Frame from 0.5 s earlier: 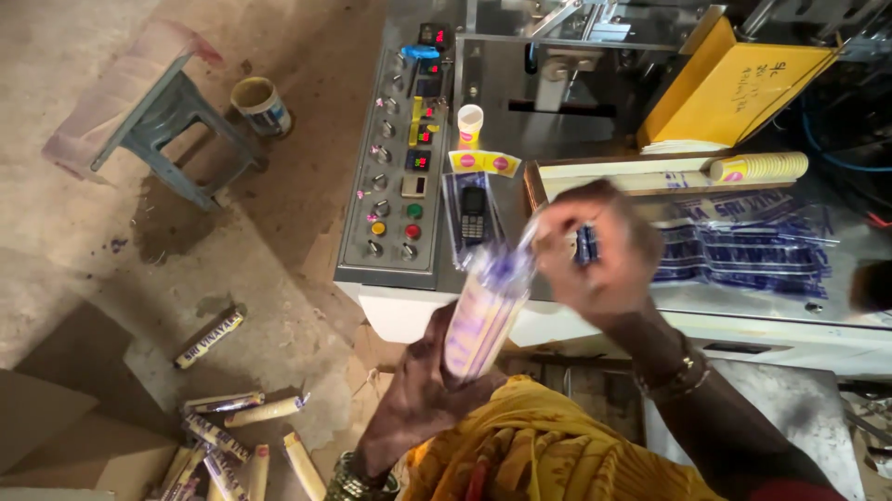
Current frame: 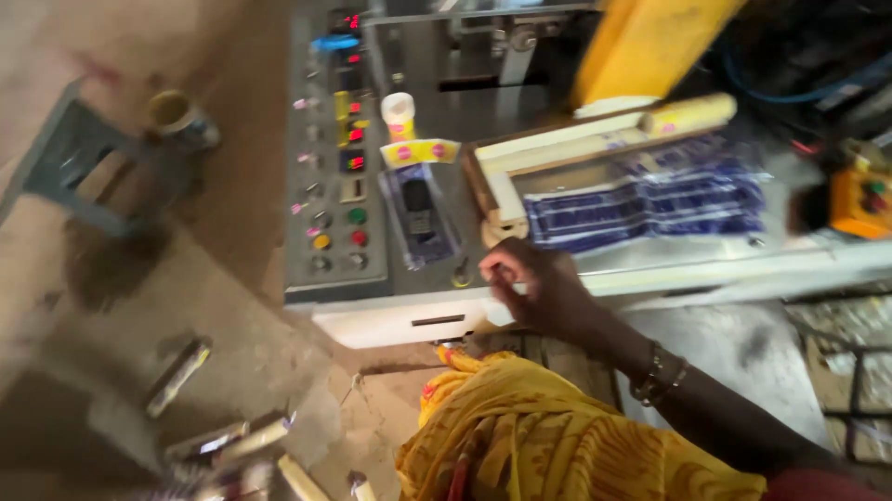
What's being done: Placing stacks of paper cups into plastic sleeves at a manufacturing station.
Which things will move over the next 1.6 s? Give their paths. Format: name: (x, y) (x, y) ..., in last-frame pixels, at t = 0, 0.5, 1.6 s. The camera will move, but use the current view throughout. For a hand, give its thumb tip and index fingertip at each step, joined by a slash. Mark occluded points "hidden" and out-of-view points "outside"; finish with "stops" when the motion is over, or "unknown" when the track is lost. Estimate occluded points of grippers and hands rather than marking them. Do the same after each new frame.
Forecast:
left hand: (339, 465)/(340, 463) (424, 389)/(424, 388) (574, 229)/(565, 208)
right hand: (486, 276)/(486, 265) (605, 250)/(604, 242) (723, 112)/(727, 92)

